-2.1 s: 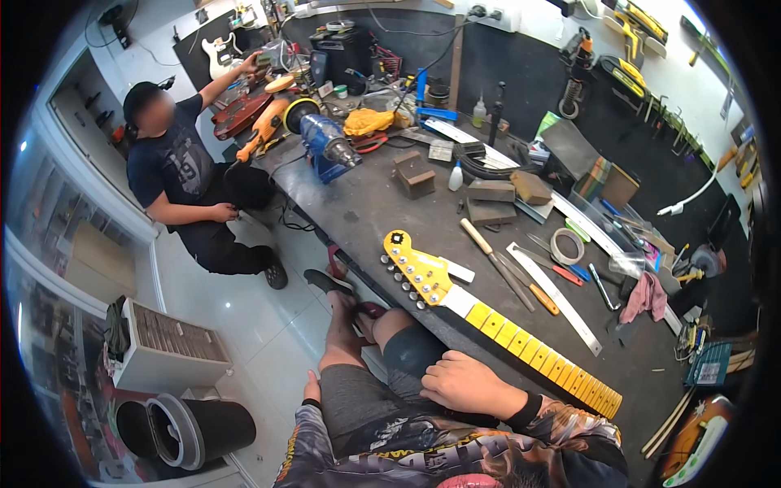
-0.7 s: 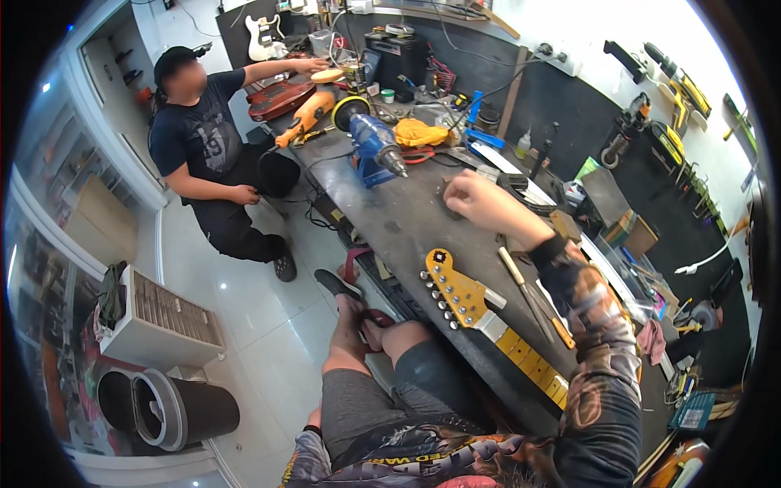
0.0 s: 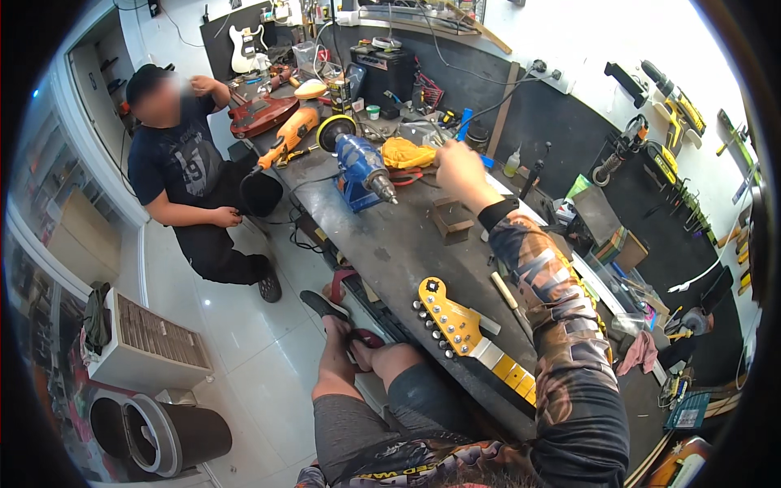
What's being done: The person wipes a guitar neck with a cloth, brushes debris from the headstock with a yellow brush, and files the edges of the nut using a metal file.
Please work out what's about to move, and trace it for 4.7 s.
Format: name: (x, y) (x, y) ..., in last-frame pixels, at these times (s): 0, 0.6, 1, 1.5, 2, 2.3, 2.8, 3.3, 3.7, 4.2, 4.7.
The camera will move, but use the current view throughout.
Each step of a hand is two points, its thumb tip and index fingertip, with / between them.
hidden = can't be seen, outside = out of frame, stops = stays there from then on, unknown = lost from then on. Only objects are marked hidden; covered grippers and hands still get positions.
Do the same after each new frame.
yellow cloth: (408, 154) (408, 154) (408, 154) (396, 147) (456, 82) (452, 96) (466, 194) (482, 224) (444, 202) (590, 222) (600, 348)
left hand: (328, 341)/(338, 342) (331, 297)/(343, 295) (332, 296)/(344, 294) (330, 297)/(343, 295) (327, 301)/(341, 297) (329, 301)/(344, 296) (335, 293)/(348, 288) (329, 296)/(342, 291) (329, 295)/(341, 290) (330, 297)/(343, 294) (323, 316)/(331, 315)
right hand: (444, 165)/(442, 159) (485, 148)/(485, 146) (459, 163)/(451, 166) (423, 156)/(412, 154) (454, 59)/(458, 48) (471, 76)/(465, 64) (469, 157)/(446, 158) (486, 190)/(457, 193) (449, 174)/(426, 166) (615, 183)/(594, 167) (586, 360)/(599, 329)

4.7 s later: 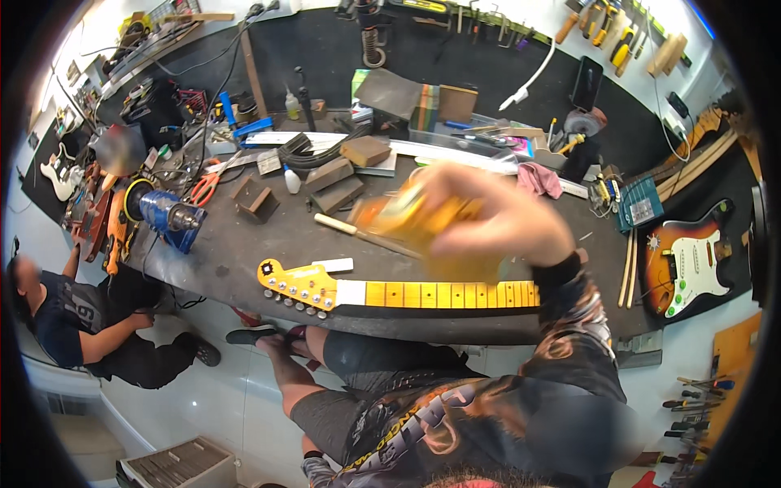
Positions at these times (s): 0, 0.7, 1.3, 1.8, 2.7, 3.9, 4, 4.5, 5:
yellow cloth: (437, 232) (359, 379) (352, 378) (360, 385) (361, 313) (253, 210) stops
maple guitar neck with tuners: (397, 294) (397, 294) (397, 294) (397, 294) (400, 298) (407, 304) (407, 305) (414, 279) (441, 411)
left hand: (259, 336)/(265, 329) (352, 366)/(339, 351) (356, 368)/(340, 358) (364, 372)/(349, 350) (353, 324)/(361, 304) (273, 219)/(278, 188) (321, 299)/(321, 254) (340, 313)/(279, 264) outside/(160, 414)
right hand: (438, 250)/(434, 209) (368, 349)/(354, 334) (387, 355)/(381, 348) (385, 356)/(379, 342) (394, 310)/(385, 274) (402, 318)/(389, 278) (404, 321)/(390, 280) (413, 300)/(398, 258) (457, 367)/(443, 329)

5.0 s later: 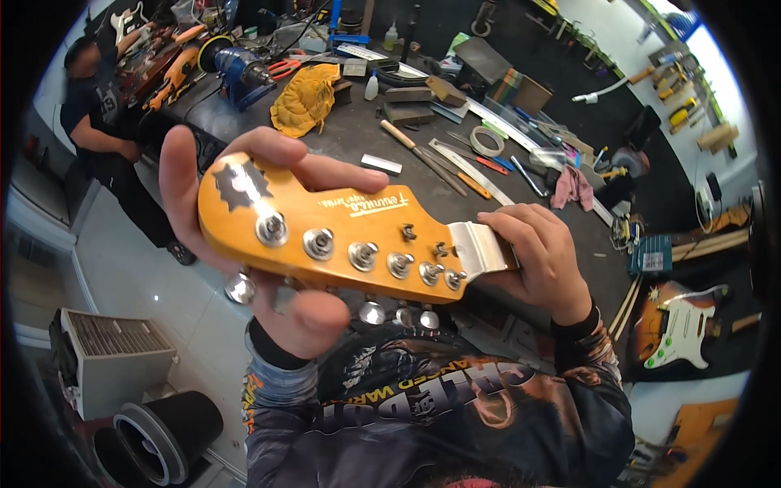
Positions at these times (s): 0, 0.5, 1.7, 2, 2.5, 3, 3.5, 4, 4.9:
maple guitar neck with tuners: (491, 248) (584, 391) (463, 219) (409, 195) (425, 205) stops
yellow-handled paintbrush: hidden hidden (45, 144) (45, 144) (45, 144) (45, 144) (45, 144) (45, 144) (120, 159)
left hand: (284, 336)/(185, 113) (131, 469)/outside (330, 296)/(240, 232) (308, 316)/(276, 286) (284, 285)/(270, 257) (234, 265)/(216, 237) (76, 201)/(59, 221) (74, 189)/(57, 213) (100, 242)/(104, 223)
right hand: (474, 274)/(483, 212) (547, 318)/(563, 285) (453, 237)/(466, 204) (403, 207)/(416, 183) (405, 213)/(422, 192) (415, 218)/(425, 190) (399, 267)/(383, 250) (399, 269)/(386, 260) (399, 268)/(381, 249)

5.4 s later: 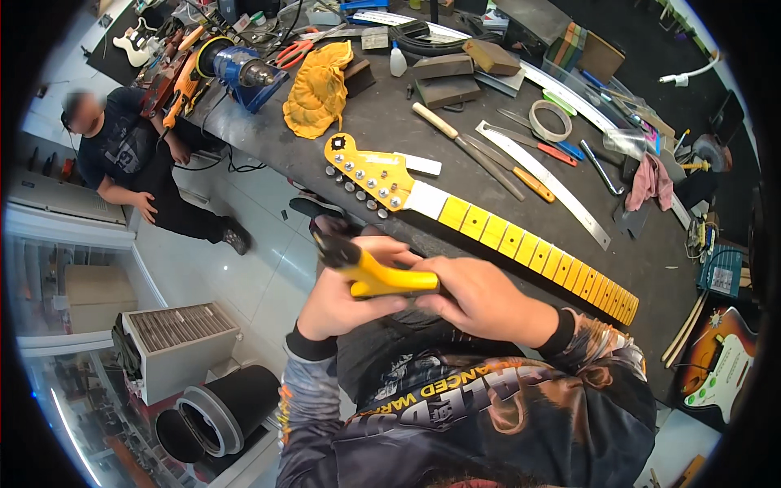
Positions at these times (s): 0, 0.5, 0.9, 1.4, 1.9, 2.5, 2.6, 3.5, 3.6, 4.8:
yellow-handled paintbrush: (378, 273) (382, 139) (387, 132) (403, 146) (385, 180) (389, 164) (380, 184) (339, 185) (376, 176) (320, 288)
left hand: (404, 297)/(401, 251) (374, 165)/(368, 146) (396, 165)/(384, 140) (406, 175)/(396, 132) (384, 201)/(377, 158) (402, 187)/(387, 140) (392, 196)/(381, 147) (371, 203)/(347, 168) (385, 200)/(364, 163) (302, 313)/(309, 313)
right hand: (421, 299)/(416, 258) (470, 244)/(481, 195) stops

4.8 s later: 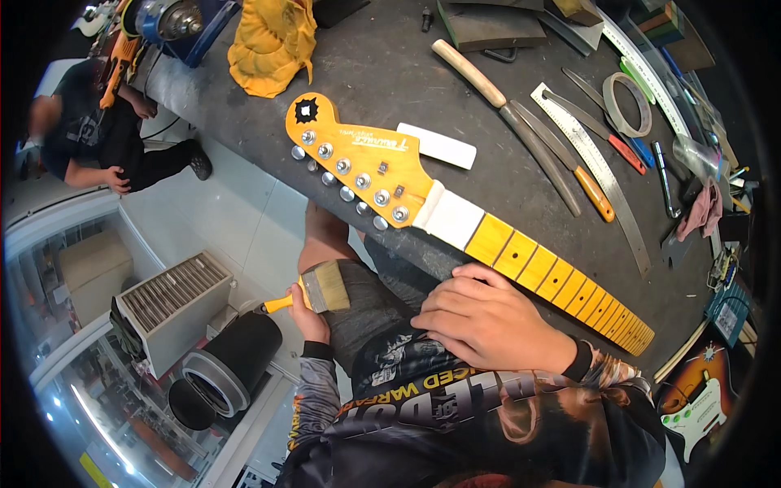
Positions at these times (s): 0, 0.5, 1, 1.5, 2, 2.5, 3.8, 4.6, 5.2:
maple guitar neck with tuners: (494, 243) (494, 243) (494, 243) (494, 243) (494, 243) (494, 243) (494, 243) (507, 265) (479, 323)
yellow-handled paintbrush: (305, 293) (308, 269) (309, 268) (313, 267) (309, 267) (346, 363) (614, 92) (635, 106) (635, 106)
left hand: (293, 281)/(301, 278) (300, 255)/(309, 252) (302, 253)/(311, 250) (303, 251)/(312, 249) (298, 253)/(306, 250) (333, 337)/(334, 300) outside (264, 298)/(248, 265) (236, 289)/(223, 215)
right hand: (442, 333)/(424, 320) (448, 339)/(423, 321) (447, 341)/(422, 322) (445, 334)/(423, 320) (446, 318)/(426, 310) (409, 360)/(403, 304) (598, 150)/(624, 91) (508, 288)/(492, 235) (492, 326)/(462, 287)

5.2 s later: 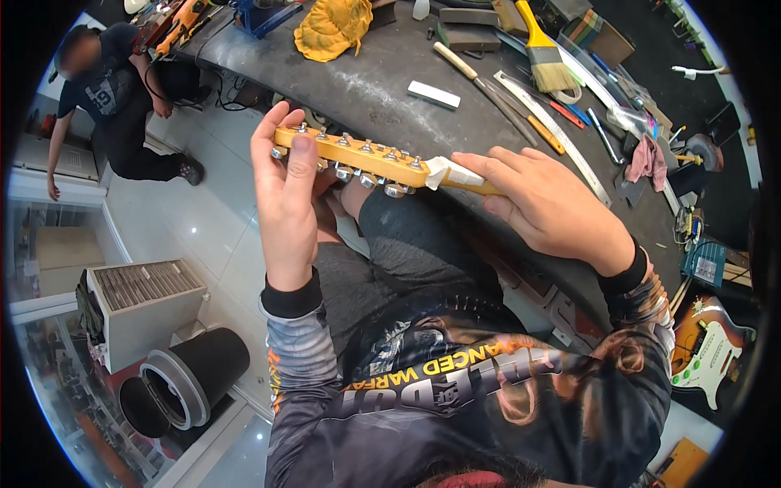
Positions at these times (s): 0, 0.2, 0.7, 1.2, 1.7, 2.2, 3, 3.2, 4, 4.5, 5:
maple guitar neck with tuners: (478, 183) (480, 182) (481, 191) (474, 196) (397, 217) (365, 224) (325, 220) (326, 208) (259, 129) (310, 27) (387, 39)
left hand: (292, 128)/(284, 103) (288, 129)/(284, 107) (282, 123)/(287, 107) (268, 159)/(269, 143) (188, 237)/(193, 215) (171, 251)/(172, 227) (141, 301)/(118, 283) (130, 364)/(88, 348) outside unknown
right hand: (488, 202)/(461, 155) (486, 199)/(461, 156) (472, 266)/(444, 242) (543, 218)/(499, 193) (691, 228)/(643, 122) (695, 227)/(650, 112) (655, 143)/(595, 73) (627, 83)/(571, 39) outside outside outside

